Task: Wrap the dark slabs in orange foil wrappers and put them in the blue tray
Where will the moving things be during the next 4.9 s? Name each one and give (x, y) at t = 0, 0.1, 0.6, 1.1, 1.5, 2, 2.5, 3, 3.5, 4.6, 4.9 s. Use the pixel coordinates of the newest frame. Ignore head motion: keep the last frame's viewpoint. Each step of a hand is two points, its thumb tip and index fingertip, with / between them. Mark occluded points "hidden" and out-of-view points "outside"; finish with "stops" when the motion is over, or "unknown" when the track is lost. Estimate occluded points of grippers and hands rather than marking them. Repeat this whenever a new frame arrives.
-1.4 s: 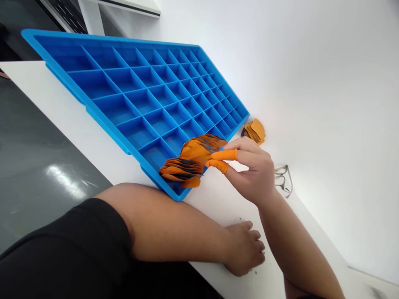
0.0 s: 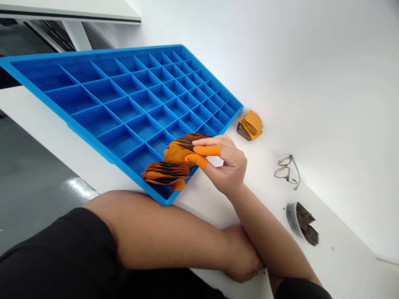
left hand: (257, 269)/(261, 264) (257, 270)/(261, 263) (257, 274)/(262, 262) (255, 274)/(262, 264) (258, 277)/(263, 260) (255, 280)/(265, 262) (255, 280)/(266, 261) (255, 279)/(264, 262) (256, 282)/(269, 262) (255, 282)/(269, 263) (254, 283)/(276, 265)
right hand: (189, 155)/(194, 154) (188, 156)/(192, 155) (187, 162)/(195, 137) (190, 160)/(194, 144) (189, 160)/(190, 149) (192, 161)/(191, 152) (194, 159)/(191, 155) (197, 156)/(187, 164) (189, 151)/(185, 157) (192, 152)/(185, 138) (210, 140)/(200, 121)

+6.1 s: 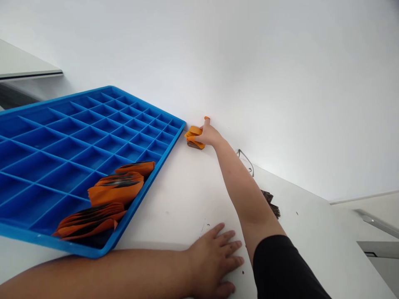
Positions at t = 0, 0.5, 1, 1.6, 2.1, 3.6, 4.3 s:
orange foil wrapper: hidden (199, 129) (200, 126) (202, 126) (199, 126) (266, 218) (252, 220)
pair of orange foil wrappers: hidden (199, 128) (201, 126) (202, 125) (200, 125) (249, 203) (260, 191)
left hand: (238, 293)/(246, 259) (237, 292)/(244, 258) (236, 291)/(245, 259) (238, 291)/(245, 260) (236, 289)/(245, 259) (248, 244)/(245, 221) (242, 233)/(240, 240)
right hand: (194, 132)/(197, 128) (194, 130)/(197, 126) (196, 126)/(197, 125) (198, 127)/(200, 125) (200, 128)/(204, 125) (284, 219)/(267, 219) (291, 212)/(273, 219)

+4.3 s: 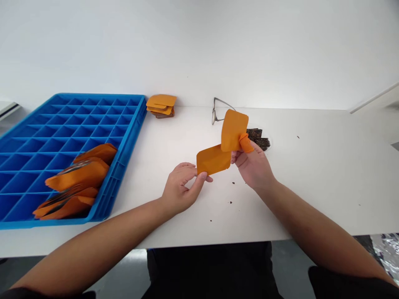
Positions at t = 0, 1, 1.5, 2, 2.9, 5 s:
orange foil wrapper: (213, 159) (226, 180) (203, 161) (203, 153) (204, 171) (203, 195)
pair of orange foil wrappers: (234, 130) (165, 91) (190, 116) stops
left hand: (206, 173)/(211, 181) (205, 185)/(205, 193) (189, 167)/(189, 177) (191, 162)/(188, 173) (208, 186)/(212, 173) (215, 192)/(211, 193)
right hand: (245, 135)/(238, 150) (163, 80)/(176, 91) (167, 84)/(173, 92) (182, 99)/(182, 99) (220, 170)/(218, 171) (213, 219)/(213, 187)

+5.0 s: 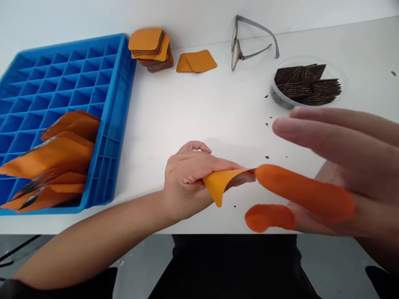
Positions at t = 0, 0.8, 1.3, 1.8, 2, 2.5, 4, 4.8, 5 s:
orange foil wrapper: (224, 181) (225, 186) (237, 159) (217, 140) (217, 137) (238, 142) (226, 164) (221, 166) (221, 167)
left hand: (246, 176)/(238, 179) (241, 179)/(258, 174) (228, 164)/(254, 168) (214, 145)/(234, 153) (209, 146)/(231, 129) (230, 161)/(236, 131) (225, 159)/(248, 158) (227, 159)/(247, 155) (229, 157)/(246, 157)
right hand: (245, 222)/(245, 171) (246, 169)/(237, 159) (256, 154)/(246, 148) (247, 161)/(256, 120) (238, 165)/(234, 152) (269, 129)/(267, 129) (251, 178)/(257, 168) (243, 174)/(241, 169) (248, 166)/(248, 168)

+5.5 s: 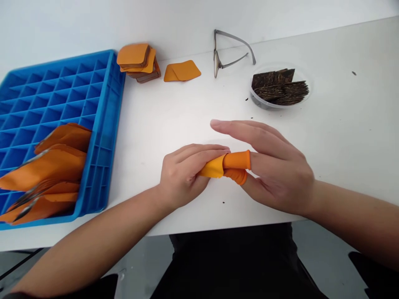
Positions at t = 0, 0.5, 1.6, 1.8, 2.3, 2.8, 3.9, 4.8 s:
orange foil wrapper: (213, 167) (221, 171) (216, 167) (216, 167) (214, 169) (214, 173) (209, 170) (209, 175)
left hand: (215, 161)/(227, 156) (228, 184)/(250, 163) (235, 188)/(235, 158) (224, 177)/(234, 156) (219, 177)/(231, 161) (225, 181)/(233, 168) (227, 178)/(224, 169) (225, 184)/(227, 175)
right hand: (230, 162)/(225, 170) (236, 164)/(233, 177) (214, 186)/(230, 168) (215, 192)/(217, 170) (211, 191)/(211, 170) (215, 208)/(211, 173) (217, 209)/(228, 176) (222, 207)/(205, 185)

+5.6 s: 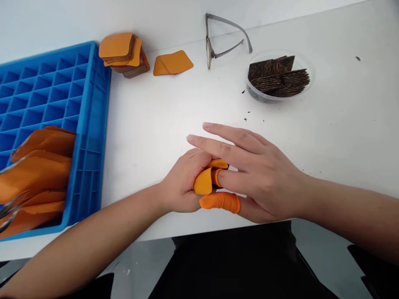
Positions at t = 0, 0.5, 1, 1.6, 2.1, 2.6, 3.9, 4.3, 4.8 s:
orange foil wrapper: (207, 178) (207, 171) (206, 169) (200, 159) (207, 161) (198, 155) (205, 154) (203, 162) (198, 162)
left hand: (232, 200)/(225, 174) (219, 183)/(224, 160) (215, 179)/(212, 158) (213, 174)/(209, 150) (214, 174)/(211, 152) (210, 169)/(208, 131) (217, 166)/(217, 142) (216, 168)/(217, 155) (211, 165)/(209, 161)
right hand: (211, 203)/(219, 185) (217, 211)/(222, 184) (232, 213)/(230, 183) (228, 187)/(230, 168) (224, 192)/(238, 175) (216, 186)/(211, 173) (205, 179)/(211, 164) (214, 176)/(215, 169) (212, 184)/(207, 169)

